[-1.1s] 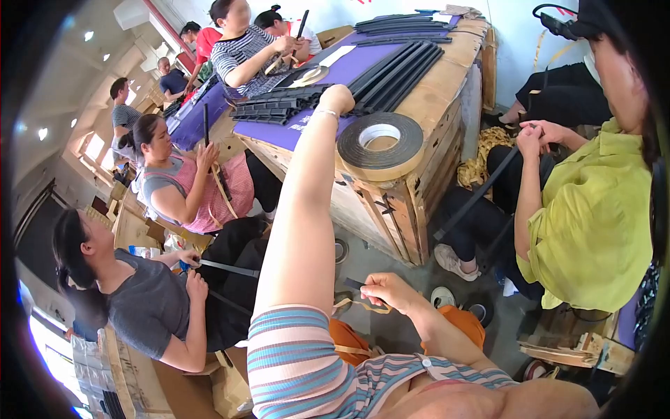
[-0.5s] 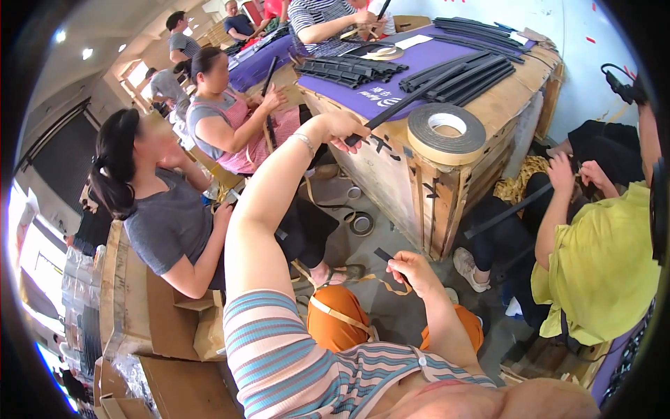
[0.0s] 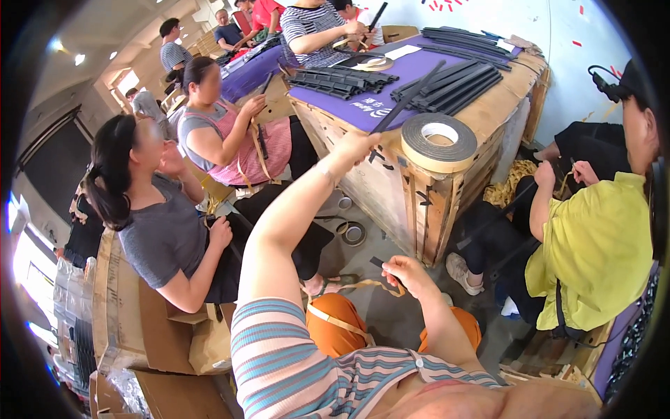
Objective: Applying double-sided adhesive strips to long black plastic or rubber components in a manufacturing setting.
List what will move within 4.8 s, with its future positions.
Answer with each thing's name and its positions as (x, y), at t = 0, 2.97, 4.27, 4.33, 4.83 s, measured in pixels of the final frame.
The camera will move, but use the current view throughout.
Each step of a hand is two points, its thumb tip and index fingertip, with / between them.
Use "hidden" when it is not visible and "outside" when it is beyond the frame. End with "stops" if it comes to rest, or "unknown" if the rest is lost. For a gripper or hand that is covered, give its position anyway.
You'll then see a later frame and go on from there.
long black plastic bar: (406, 98) (310, 354) (296, 360) (294, 362) (289, 365)
black foam adhesive strip with tan backing: (384, 267) (326, 343) (315, 351) (314, 354) (315, 360)
left hand: (379, 136)/(371, 148) (313, 358)/(320, 363) (293, 361)/(299, 358) (288, 363)/(299, 362) (277, 363)/(299, 368)
right hand: (383, 266)/(387, 275) (315, 336)/(331, 340) (316, 354)/(323, 350) (315, 358)/(322, 355) (318, 364)/(330, 367)

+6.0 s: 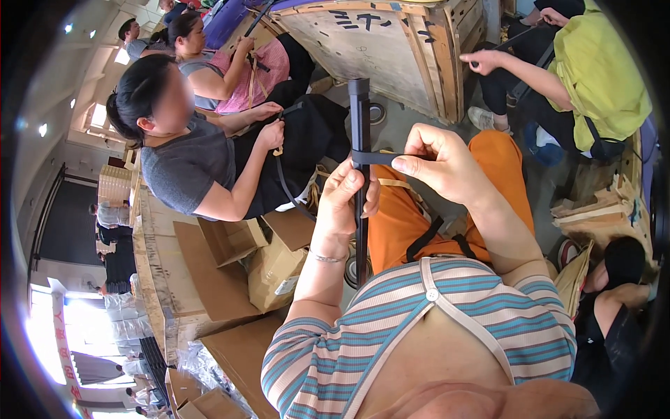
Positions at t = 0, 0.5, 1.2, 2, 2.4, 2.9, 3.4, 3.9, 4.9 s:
long black plastic bar: (361, 178) (354, 184) (357, 184) (342, 183) (358, 182) (364, 179) (369, 165) (365, 166) (385, 175)
black foam adhesive strip with tan backing: (389, 159) (386, 161) (385, 154) (395, 162) (376, 123) (393, 124) (396, 147) (400, 166) (415, 136)
left hand: (352, 171)/(369, 175) (340, 173)/(366, 183) (351, 170)/(367, 178) (331, 179)/(357, 188) (341, 166)/(371, 178) (349, 158)/(375, 172) (396, 154)/(392, 152) (394, 164)/(385, 163) (387, 184)/(399, 182)
right hand: (395, 163)/(416, 165) (391, 162)/(414, 165) (369, 162)/(371, 154) (389, 158)/(389, 161) (360, 146)/(364, 115) (391, 133)/(384, 110) (392, 172)/(379, 127) (424, 114)/(422, 113) (420, 128)/(420, 132)

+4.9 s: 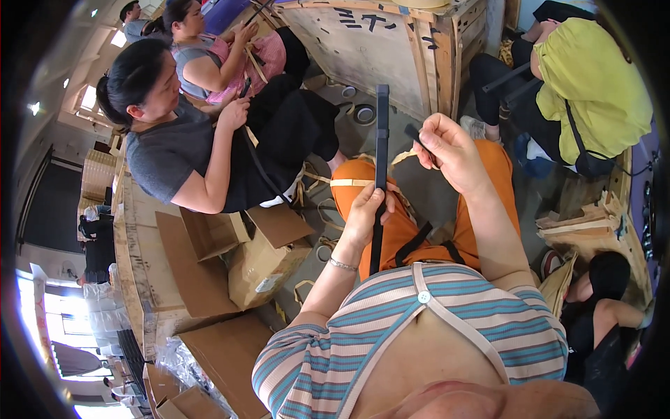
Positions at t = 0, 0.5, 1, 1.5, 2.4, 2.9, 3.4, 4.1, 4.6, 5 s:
long black plastic bar: (380, 176) (377, 154) (377, 152) (373, 152) (373, 154) (376, 149) (360, 147) (349, 151) (345, 156) (345, 157)
black foam adhesive strip with tan backing: (418, 139) (394, 156) (392, 152) (388, 155) (387, 155) (392, 149) (389, 148) (382, 157) (380, 163) (379, 167)
left hand: (381, 185)/(394, 184) (383, 173)/(391, 162) (383, 169)/(389, 164) (381, 173)/(385, 171) (380, 172)/(381, 173) (380, 168)/(386, 170) (366, 167)/(358, 167) (337, 167)/(358, 175) (344, 169)/(349, 168) (335, 169)/(355, 173)
right hand: (424, 132)/(423, 136) (390, 155)/(393, 154) (385, 150)/(391, 152) (380, 154)/(387, 156) (378, 154)/(386, 154) (375, 153)/(379, 150) (388, 150)/(392, 148) (388, 158)/(398, 161) (386, 165)/(399, 168) (385, 168)/(402, 170)

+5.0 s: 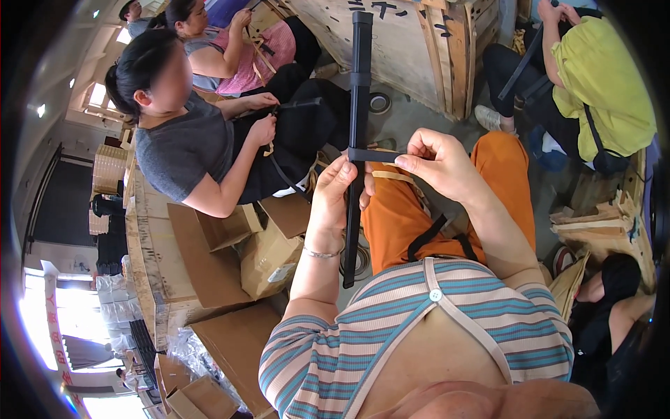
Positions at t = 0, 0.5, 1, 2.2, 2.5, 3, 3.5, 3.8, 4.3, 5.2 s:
long black plastic bar: (357, 149) (359, 147) (364, 138) (354, 146) (380, 150) (359, 121) (359, 133) (375, 129) (401, 120) (405, 113)
black foam adhesive strip with tan backing: (392, 158) (398, 156) (395, 153) (416, 144) (411, 134) (396, 151) (393, 149) (419, 151) (435, 148) (420, 145)
left hand: (347, 160)/(367, 164) (356, 153)/(374, 169) (369, 155)/(375, 163) (361, 145)/(371, 168) (387, 186)/(399, 173) (380, 152)/(378, 147) (384, 139)/(372, 138) (412, 161)/(398, 157) (403, 175)/(418, 184) (397, 171)/(412, 181)
right hand: (398, 160)/(415, 162) (394, 159)/(406, 157) (378, 155)/(383, 152) (406, 144)/(409, 147) (412, 138)/(408, 140) (399, 156)/(399, 158) (396, 161)/(403, 159) (425, 153)/(428, 157) (429, 148)/(434, 151) (409, 146)/(415, 151)

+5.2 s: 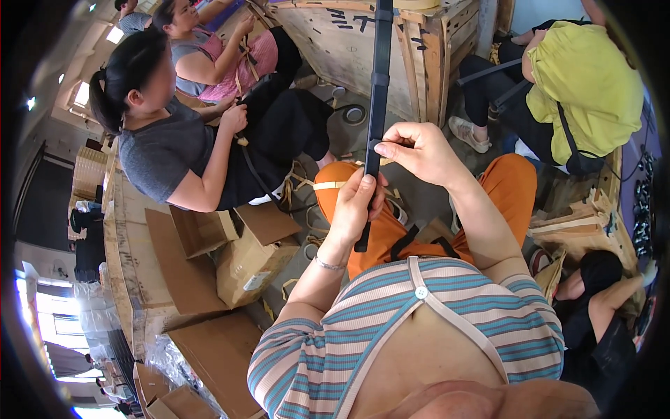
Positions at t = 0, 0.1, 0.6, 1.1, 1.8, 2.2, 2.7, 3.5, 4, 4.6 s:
long black plastic bar: (377, 117) (376, 116) (378, 118) (378, 119) (370, 117) (378, 110) (367, 110) (332, 120) (330, 114) (341, 127)
black foam adhesive strip with tan backing: (390, 147) (390, 146) (391, 145) (391, 145) (386, 141) (389, 141) (382, 145) (381, 148) (388, 151) (391, 164)
left hand: (368, 172)/(383, 182) (368, 173)/(383, 183) (369, 173)/(381, 183) (369, 173)/(382, 184) (361, 169)/(375, 181) (378, 173)/(361, 165) (359, 168)/(342, 159) (326, 176)/(344, 179) (321, 169)/(346, 171) (331, 171)/(352, 157)
right hand: (379, 148)/(385, 153) (378, 148)/(384, 153) (379, 147)/(385, 152) (378, 149)/(386, 153) (372, 144)/(387, 153) (373, 142)/(389, 144) (387, 149)/(401, 152) (392, 152)/(404, 156) (403, 153)/(419, 156) (406, 171)/(425, 166)

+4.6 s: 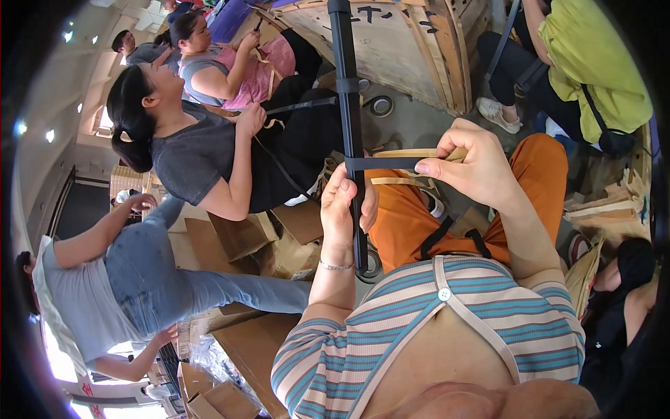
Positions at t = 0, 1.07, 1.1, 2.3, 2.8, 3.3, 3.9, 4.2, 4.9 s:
long black plastic bar: (352, 131) (374, 130) (373, 131) (350, 132) (412, 129) (326, 115) (356, 105) (341, 106) (350, 122)
black foam adhesive strip with tan backing: (408, 162) (399, 162) (399, 163) (419, 134) (401, 124) (408, 116) (421, 161) (416, 160) (407, 159)
left hand: (345, 178)/(368, 159) (372, 172)/(382, 175) (373, 171)/(381, 175) (350, 148)/(372, 170) (418, 175)/(417, 187) (382, 176)/(375, 170) (391, 152)/(385, 134) (386, 154)/(372, 144) (379, 159)/(369, 155)
right hand: (424, 168)/(445, 161) (388, 166)/(394, 161) (388, 165)/(394, 161) (413, 137)/(417, 144) (399, 121)/(391, 130) (410, 143)/(385, 116) (410, 153)/(396, 171) (411, 148)/(403, 176) (415, 156)/(418, 151)

